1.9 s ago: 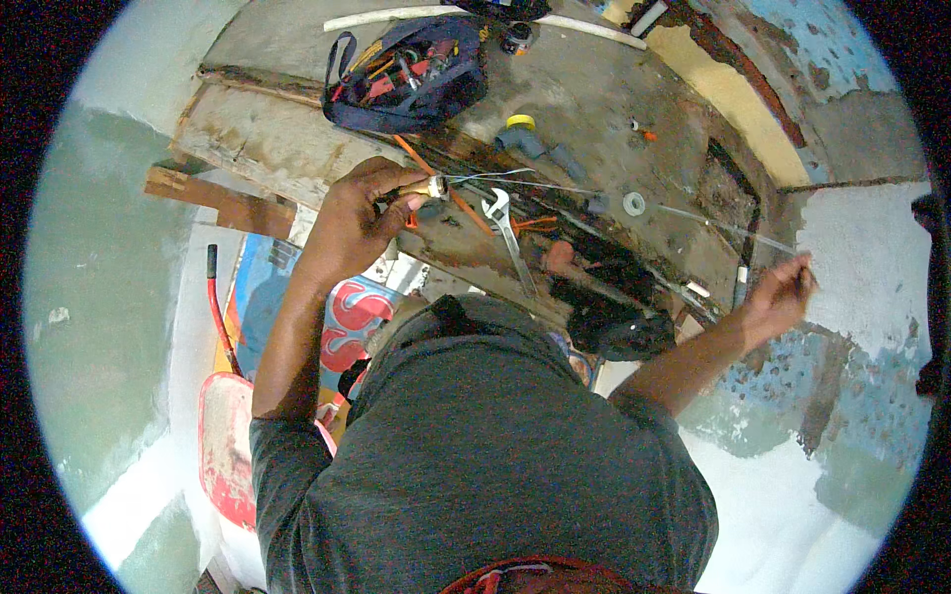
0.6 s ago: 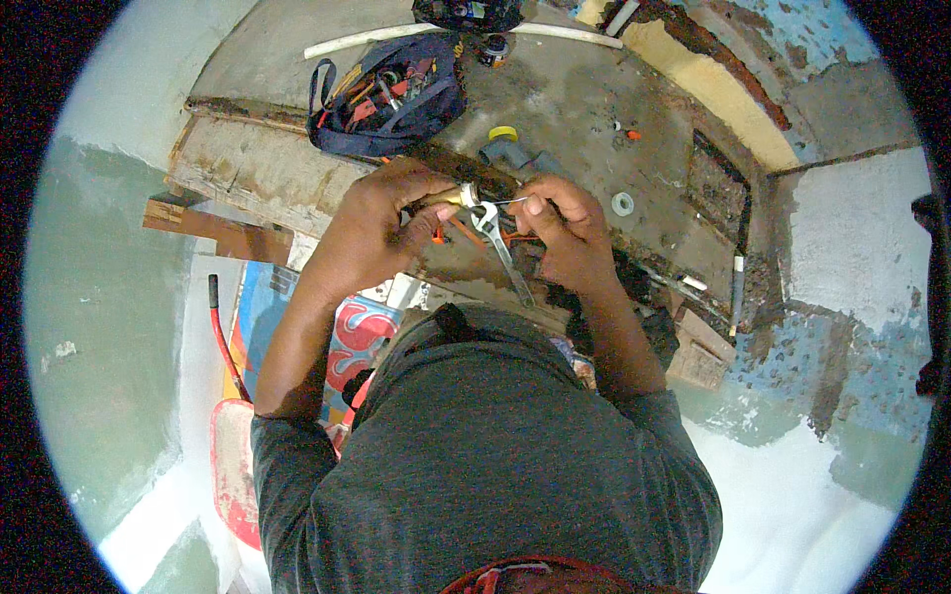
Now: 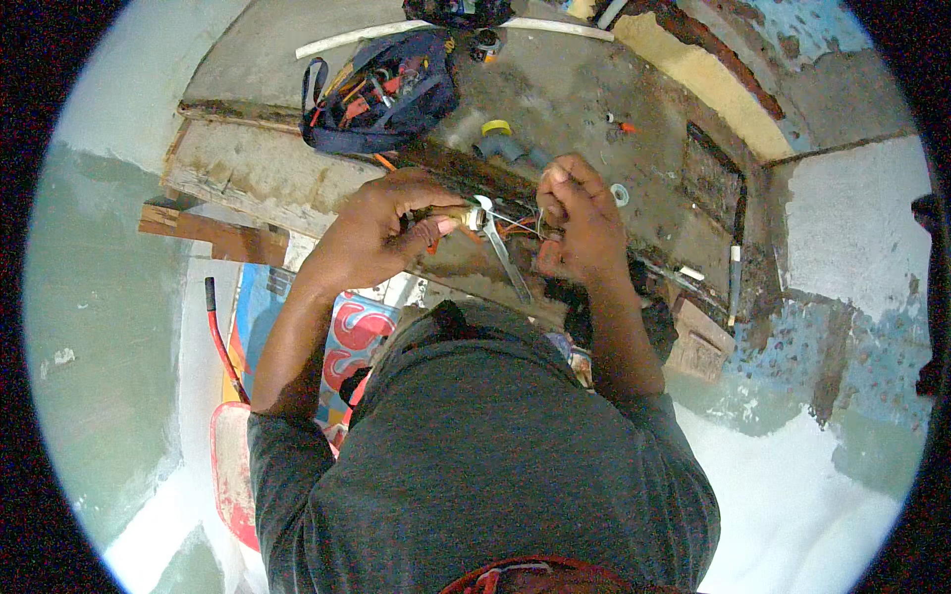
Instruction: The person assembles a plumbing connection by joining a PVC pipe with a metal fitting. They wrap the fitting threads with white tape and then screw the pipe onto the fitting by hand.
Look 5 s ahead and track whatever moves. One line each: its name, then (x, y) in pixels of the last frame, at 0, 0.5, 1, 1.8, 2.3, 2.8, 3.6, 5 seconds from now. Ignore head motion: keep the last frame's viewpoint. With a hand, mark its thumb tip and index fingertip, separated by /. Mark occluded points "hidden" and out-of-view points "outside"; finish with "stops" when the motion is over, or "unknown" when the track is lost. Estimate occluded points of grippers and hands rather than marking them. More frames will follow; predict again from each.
brass tap fitting with orange handle: (456, 217) (453, 215) (438, 210) (479, 225) (468, 224) (461, 217) (419, 197) (455, 264)
thin strand of old thread tape: (514, 223) (488, 230) (492, 232) (497, 234) (491, 225) (495, 233) hidden hidden
left hand: (451, 224)/(457, 206) (440, 224)/(451, 200) (424, 222)/(440, 195) (469, 231)/(488, 211) (458, 234)/(471, 210) (443, 226)/(456, 201) (418, 202)/(421, 192) (458, 282)/(462, 244)
right hand: (549, 175)/(539, 189) (499, 235)/(491, 225) (589, 290)/(594, 276) (512, 242)/(508, 227) (498, 235)/(499, 222) (509, 232)/(509, 222) (648, 303)/(653, 289) (570, 237)/(576, 227)

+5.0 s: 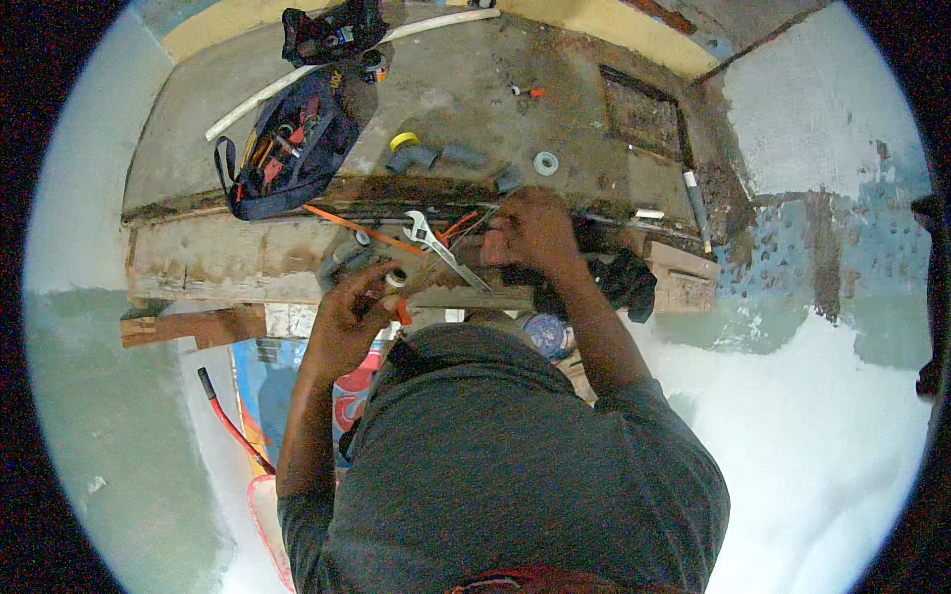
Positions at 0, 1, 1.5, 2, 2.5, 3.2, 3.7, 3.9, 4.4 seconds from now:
brass tap fitting with orange handle: (391, 288) (389, 253) (388, 259) (326, 274) (265, 320) (298, 289) (328, 256) (335, 256) (331, 265)
white thread tape roll: (545, 163) (545, 163) (528, 151) (371, 207) (276, 268) (307, 206) (349, 166) (330, 186) (299, 222)
left hand: (398, 304)/(392, 266) (410, 243)/(404, 254) (425, 251)/(412, 260) (369, 253)/(363, 244) (291, 299)/(300, 289) (324, 260)/(329, 254) (345, 265)/(344, 260) (346, 272)/(342, 255) (340, 276)/(336, 265)
right hand: (503, 221)/(507, 209) (582, 177)/(586, 167) (529, 162)/(528, 154) (391, 242)/(379, 210) (304, 283)/(286, 261) (338, 240)/(311, 202) (363, 203)/(348, 171) (358, 218)/(337, 188) (343, 231)/(317, 208)

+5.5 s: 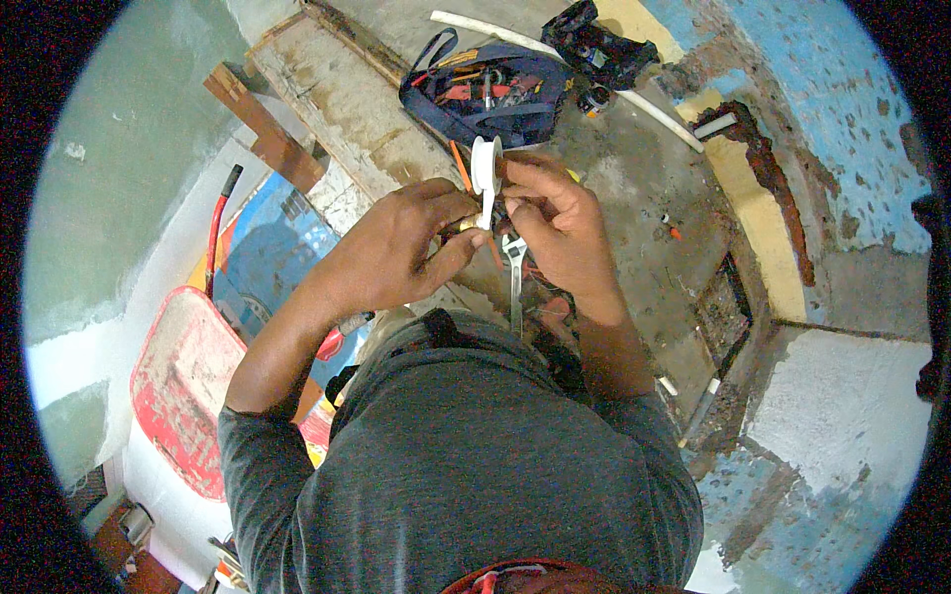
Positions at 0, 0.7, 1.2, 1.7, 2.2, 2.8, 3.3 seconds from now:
brass tap fitting with orange handle: (468, 224) (460, 203) (452, 197) (445, 175) (460, 200) (446, 228) (437, 230)
white thread tape roll: (484, 165) (485, 170) (484, 174) (481, 213) (521, 203) (492, 151) (488, 168)
left hand: (476, 242)/(472, 214) (475, 218)/(465, 177) (463, 207)/(463, 180) (445, 185)/(446, 164) (456, 208)/(460, 188) (453, 247)/(458, 216) (453, 247)/(452, 219)
right hand: (511, 203)/(497, 170) (507, 209)/(497, 183) (492, 208)/(493, 186) (487, 235)/(489, 223) (536, 215)/(502, 184) (517, 149)/(486, 146) (503, 167)/(473, 165)

